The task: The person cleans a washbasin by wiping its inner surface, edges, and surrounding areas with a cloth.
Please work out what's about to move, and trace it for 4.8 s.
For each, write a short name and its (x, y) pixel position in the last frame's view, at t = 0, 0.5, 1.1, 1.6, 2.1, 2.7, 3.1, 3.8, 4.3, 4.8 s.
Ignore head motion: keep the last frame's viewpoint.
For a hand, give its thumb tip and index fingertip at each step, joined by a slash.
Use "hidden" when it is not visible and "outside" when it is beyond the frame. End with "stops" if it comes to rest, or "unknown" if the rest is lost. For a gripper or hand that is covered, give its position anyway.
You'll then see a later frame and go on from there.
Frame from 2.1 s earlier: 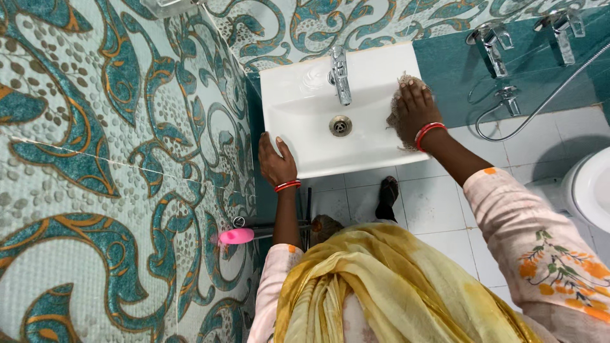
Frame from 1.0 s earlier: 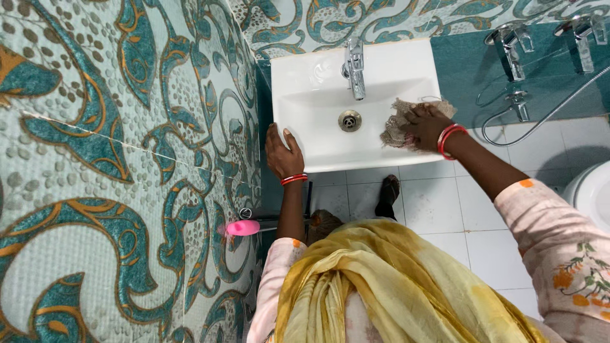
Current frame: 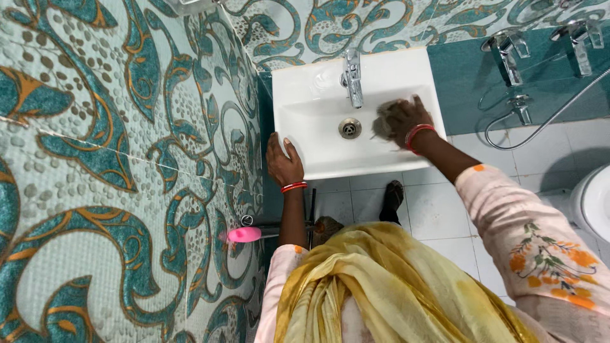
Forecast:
frayed beige cleaning cloth: (391, 120) (333, 152) (421, 140) (414, 102) (401, 74) (416, 62) (438, 73) (421, 187) (425, 76) (432, 112)
left hand: (285, 139)/(275, 133) (283, 138)/(271, 131) (284, 138)/(274, 132) (286, 135)/(274, 130) (286, 133)/(274, 129) (285, 134)/(273, 130) (289, 128)/(276, 123) (293, 133)/(277, 128) (293, 128)/(276, 122) (293, 136)/(278, 131)
right hand: (390, 134)/(386, 113) (333, 163)/(318, 151) (417, 153)/(403, 151) (422, 116)/(424, 87) (370, 84)/(365, 64) (415, 67)/(429, 53) (433, 57)/(415, 62) (444, 159)/(429, 157) (428, 69)/(437, 67) (427, 118)/(434, 121)

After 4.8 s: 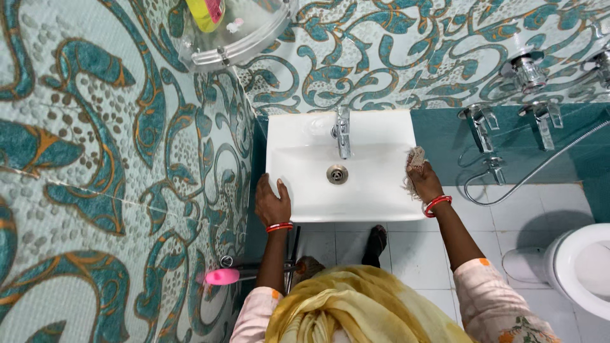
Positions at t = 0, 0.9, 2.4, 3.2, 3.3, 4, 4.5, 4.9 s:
frayed beige cleaning cloth: (415, 164) (415, 143) (415, 183) (409, 135) (409, 140) (410, 140) (413, 162) (416, 168)
right hand: (410, 169)/(416, 172) (410, 146)/(423, 141) (413, 191)/(428, 182) (406, 141)/(420, 134) (407, 148)/(423, 140) (408, 150)/(422, 144) (412, 172)/(425, 166) (415, 175)/(431, 170)

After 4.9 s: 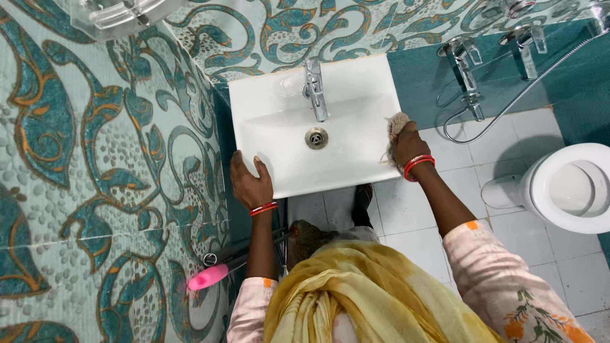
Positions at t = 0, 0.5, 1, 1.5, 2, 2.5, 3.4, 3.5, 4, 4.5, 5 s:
frayed beige cleaning cloth: (396, 130) (387, 96) (400, 141) (386, 95) (414, 149) (395, 93) (397, 117) (397, 99) (397, 117) (398, 122) (388, 103)
right hand: (396, 137)/(411, 129) (385, 105)/(404, 92) (397, 143)/(412, 135) (389, 92)/(400, 85) (413, 142)/(423, 136) (396, 92)/(410, 80) (396, 118)/(414, 109) (397, 103)/(416, 89) (397, 119)/(410, 110) (399, 123)/(414, 113) (387, 108)/(404, 94)

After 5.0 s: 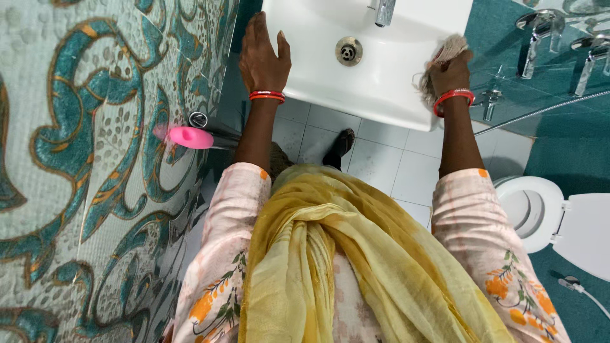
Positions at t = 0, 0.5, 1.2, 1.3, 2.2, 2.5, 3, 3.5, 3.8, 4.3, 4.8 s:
frayed beige cleaning cloth: (438, 59) (427, 96) (427, 104) (421, 112) (320, 95) (378, 116) (343, 105) (302, 88) (375, 113) (358, 103) (317, 101)
left hand: (280, 32)/(261, 11) (280, 35)/(258, 14) (277, 35)/(256, 15) (276, 36)/(254, 15) (269, 35)/(253, 14) (268, 37)/(253, 16) (260, 30)/(248, 15) (251, 43)/(241, 32) (247, 49)/(240, 30) (247, 50)/(243, 31) (247, 57)/(243, 36)
right hand: (434, 65)/(459, 57) (417, 93)/(446, 84) (424, 113)/(454, 84) (419, 128)/(439, 98) (292, 101)/(288, 79) (363, 122)/(360, 101) (319, 108)/(317, 94) (286, 95)/(285, 79) (354, 119)/(357, 101) (327, 108)/(328, 88) (297, 111)/(301, 93)

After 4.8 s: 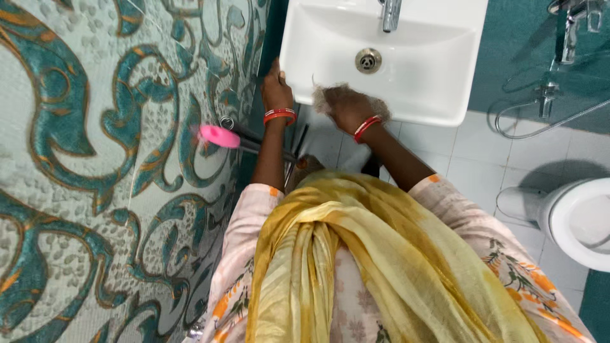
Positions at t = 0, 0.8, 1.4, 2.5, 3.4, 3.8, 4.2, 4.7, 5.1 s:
frayed beige cleaning cloth: (345, 100) (354, 91) (399, 102) (421, 101) (363, 65) (437, 74) (314, 80) (394, 64) (388, 102)
left hand: (281, 71)/(276, 54) (280, 67)/(276, 50) (277, 71)/(273, 56) (276, 67)/(271, 53) (278, 59)/(277, 60) stops
right hand: (328, 112)/(330, 95) (327, 99)/(324, 89) (377, 120)/(381, 92) (398, 121)/(402, 95) (336, 76)/(341, 47) (407, 92)/(416, 61) (305, 89)/(307, 69) (373, 78)/(379, 50) (375, 96)/(371, 88)

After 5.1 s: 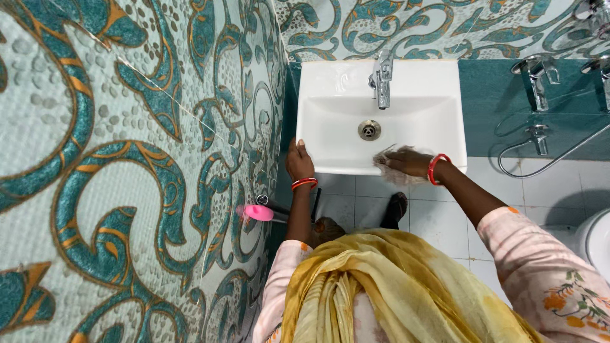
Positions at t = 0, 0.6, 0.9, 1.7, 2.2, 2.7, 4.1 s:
frayed beige cleaning cloth: (398, 166) (339, 139) (409, 135) (325, 142) (423, 133) (344, 164) (322, 142)
right hand: (386, 163)/(381, 155) (329, 145)/(333, 122) (393, 145)/(395, 122) (317, 154)/(320, 127) (412, 144)/(414, 120) (336, 166)/(334, 154) (314, 154)/(318, 130)

